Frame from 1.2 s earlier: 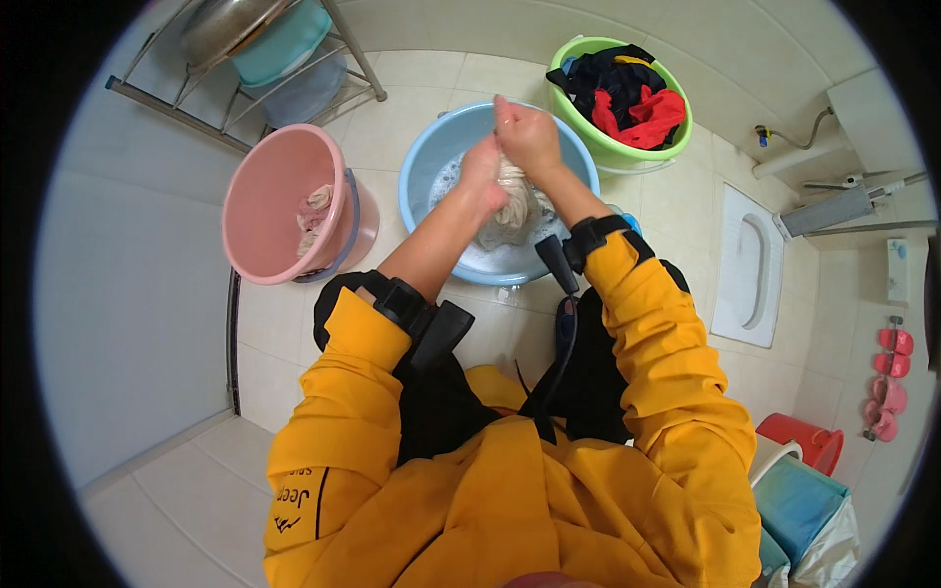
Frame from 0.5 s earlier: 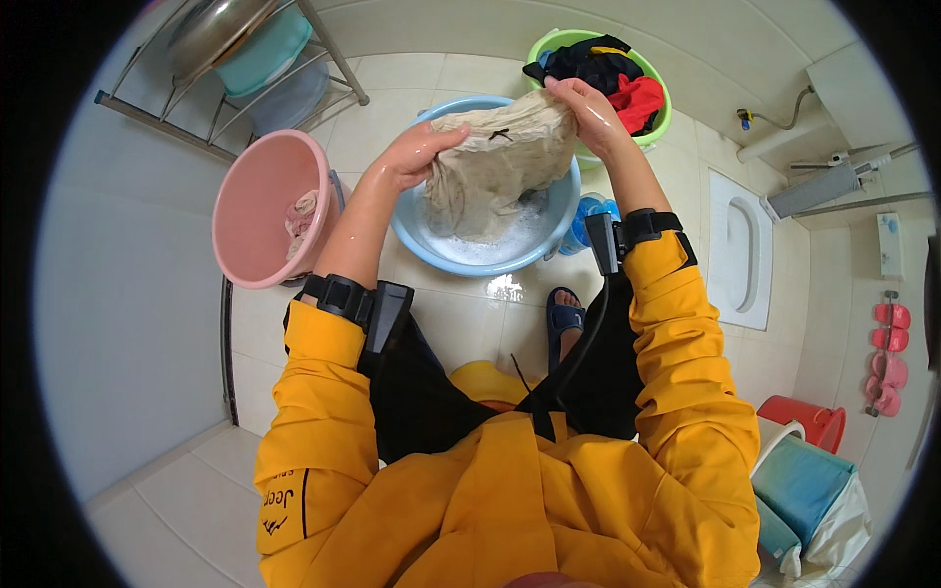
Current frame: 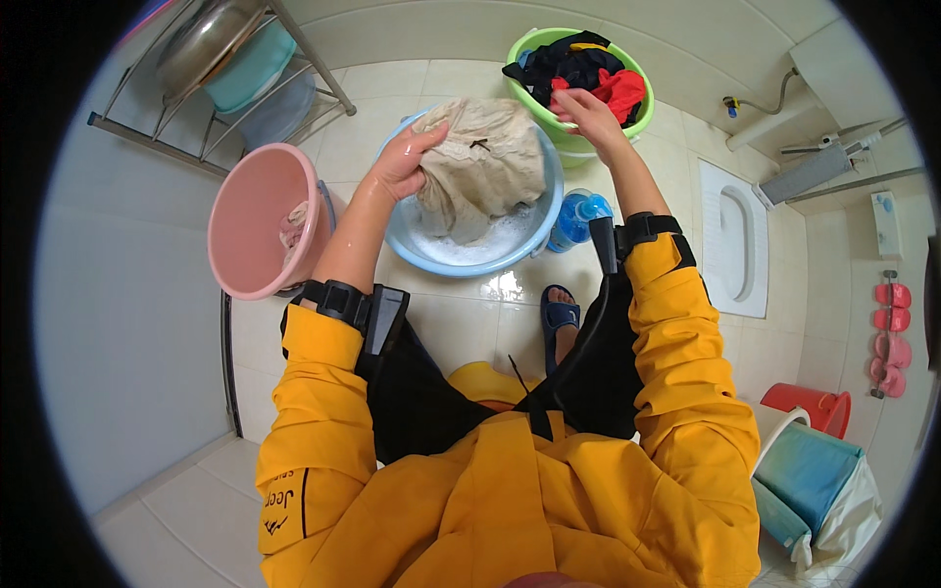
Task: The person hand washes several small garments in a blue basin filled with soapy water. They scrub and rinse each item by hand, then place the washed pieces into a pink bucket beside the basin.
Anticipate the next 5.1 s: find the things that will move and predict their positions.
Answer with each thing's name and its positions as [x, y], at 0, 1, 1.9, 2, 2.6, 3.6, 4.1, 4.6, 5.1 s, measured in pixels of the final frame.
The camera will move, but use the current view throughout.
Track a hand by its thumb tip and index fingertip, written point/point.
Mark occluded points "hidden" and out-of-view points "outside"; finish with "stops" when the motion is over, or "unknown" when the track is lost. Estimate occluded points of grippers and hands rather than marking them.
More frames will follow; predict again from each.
beige garment with small black bow: [478, 166] [458, 176] [455, 166] [449, 163] [472, 190] [460, 170] [486, 156] [466, 209] [499, 128]
left hand: [446, 125]/[459, 119] [430, 123]/[448, 120] [402, 86]/[415, 97] [391, 83]/[403, 96] [442, 111]/[466, 118] [415, 94]/[443, 106] [429, 104]/[465, 104] [445, 109]/[471, 117] [480, 158]/[480, 139]
right hand: [562, 99]/[560, 105] [590, 193]/[593, 206] [457, 102]/[439, 119] [453, 105]/[437, 121] [429, 105]/[442, 117] [466, 156]/[472, 146] [520, 63]/[511, 57] [413, 116]/[435, 127] [535, 50]/[521, 37]

